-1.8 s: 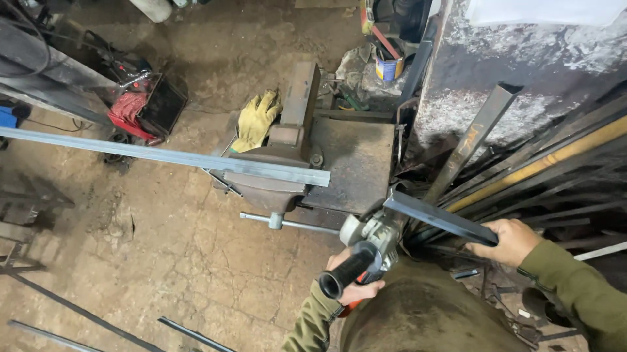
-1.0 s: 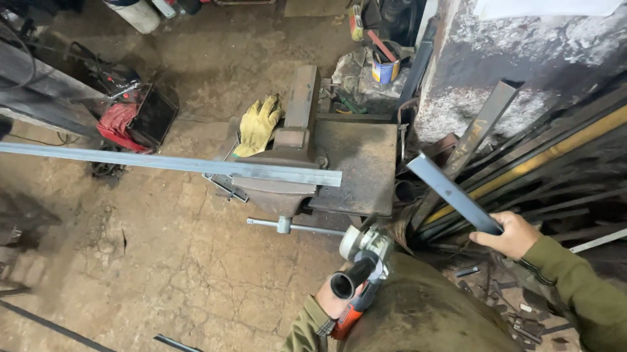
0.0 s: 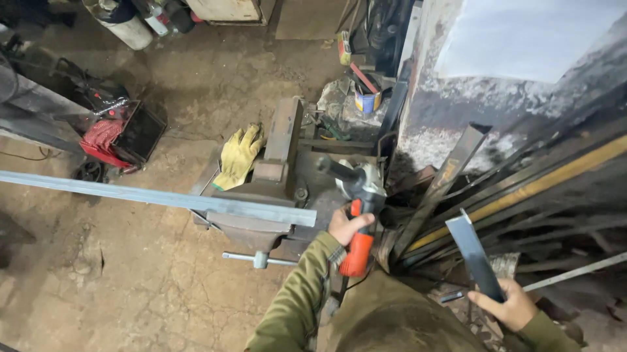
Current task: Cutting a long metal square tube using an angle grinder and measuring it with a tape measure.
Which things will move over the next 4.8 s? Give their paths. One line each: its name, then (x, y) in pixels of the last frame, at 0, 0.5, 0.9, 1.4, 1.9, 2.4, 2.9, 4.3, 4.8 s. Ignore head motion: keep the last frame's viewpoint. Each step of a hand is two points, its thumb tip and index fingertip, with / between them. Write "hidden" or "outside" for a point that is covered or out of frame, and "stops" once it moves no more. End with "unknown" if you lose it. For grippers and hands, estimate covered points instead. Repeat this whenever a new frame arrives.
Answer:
orange and black angle grinder: (362, 220) (363, 196) (357, 190) (346, 195) stops
short steel T-profile bar: (480, 269) (473, 267) (455, 274) (410, 309) outside outside outside outside outside
left hand: (370, 217)/(369, 209) (371, 192)/(366, 193) (363, 209)/(337, 193) (340, 306)/(340, 279) outside outside outside outside outside
right hand: (473, 296)/(488, 305) (471, 295)/(473, 300) (451, 308)/(456, 308) (392, 318)/(398, 321) outside outside outside unknown

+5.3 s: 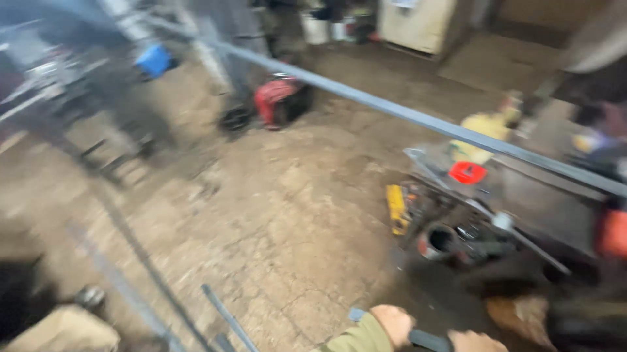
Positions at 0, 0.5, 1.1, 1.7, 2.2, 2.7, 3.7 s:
short steel T-profile bar: (441, 343) outside outside outside outside outside outside
left hand: (408, 344)/(406, 332) (406, 338)/(412, 321) (406, 340)/(410, 322) (413, 334)/(422, 311) (434, 340)/(438, 325) (429, 340)/(437, 326) outside/(408, 340)
right hand: (456, 349)/(453, 341) (456, 343)/(458, 345) (455, 345)/(456, 346) (456, 346)/(457, 343) outside outside outside

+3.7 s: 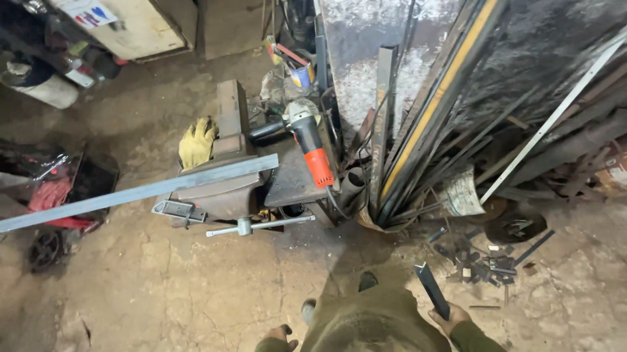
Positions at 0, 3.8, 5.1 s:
dark steel profile bar: (322, 68) (313, 54) (282, 82)
left hand: (297, 342)/(289, 330) (316, 45)/(316, 38) (293, 84)/(289, 79)

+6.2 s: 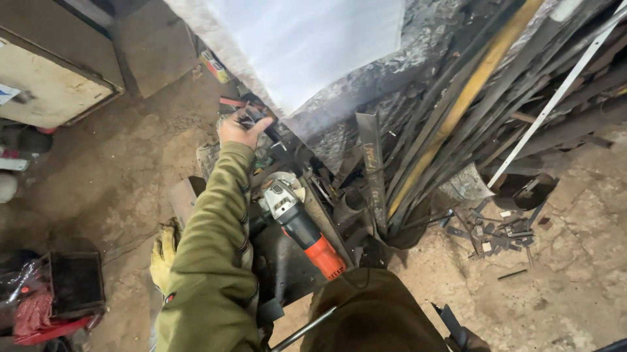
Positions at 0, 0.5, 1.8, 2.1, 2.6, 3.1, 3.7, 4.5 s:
short steel T-profile bar: (454, 328) (451, 321) (449, 320) outside outside (358, 346) outside outside
dark steel profile bar: (255, 122) (256, 120) (285, 132) stops
left hand: (270, 121)/(259, 117) (265, 120)/(255, 112) (233, 325)/(227, 283) outside outside outside outside outside
right hand: (445, 336)/(451, 334) (444, 328)/(449, 323) (443, 334)/(454, 329) outside outside outside outside outside

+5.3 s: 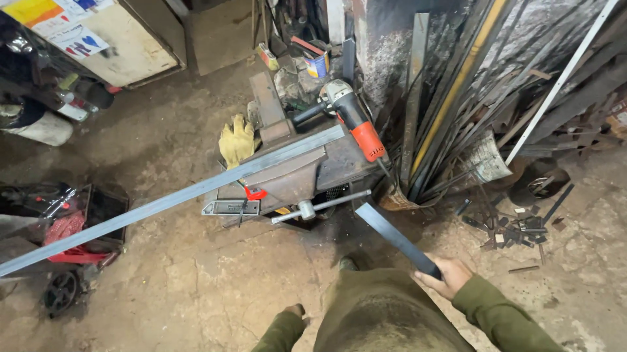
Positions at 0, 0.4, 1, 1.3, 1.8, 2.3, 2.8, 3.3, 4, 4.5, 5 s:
short steel T-profile bar: (411, 252) (427, 263) (452, 279) (436, 289) (434, 292) (439, 293) stops
left hand: (312, 320)/(303, 310) (314, 321)/(305, 313) (320, 311)/(312, 302) (321, 307)/(312, 298) (320, 300)/(313, 290) (322, 300)/(312, 291) (321, 302)/(314, 292) (323, 301)/(311, 292) (322, 301)/(312, 291) (322, 299)/(313, 290) (318, 296)/(315, 292)
right hand: (418, 276)/(417, 257) (426, 280)/(427, 264) (441, 290)/(446, 275) (432, 299)/(438, 275) (435, 307)/(440, 281) stops

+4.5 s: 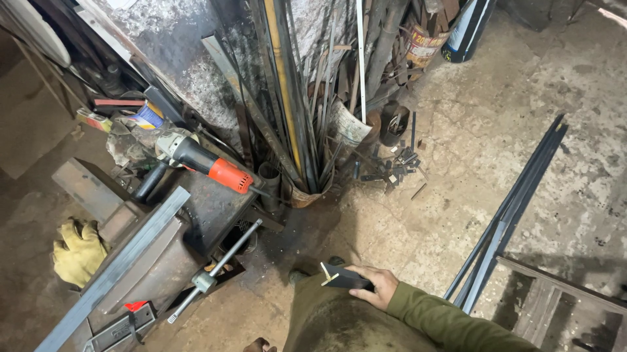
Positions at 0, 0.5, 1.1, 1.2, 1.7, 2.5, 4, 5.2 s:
short steel T-profile bar: (350, 280) (351, 279) (352, 278) (352, 278) (351, 278) (352, 277) (245, 268) (189, 303)
left hand: (278, 345)/(267, 342) (273, 345)/(268, 342) (279, 343)/(269, 341) (278, 342)/(269, 341) (277, 343)/(267, 341) (276, 344)/(267, 342) (293, 344)/(272, 333) (156, 317)/(123, 307)
right hand: (352, 293)/(345, 269) (353, 293)/(346, 269) (352, 291)/(346, 267) (353, 291)/(347, 267) (353, 291)/(347, 267) (353, 291)/(347, 266) (233, 339)/(217, 315) (203, 351)/(204, 337)

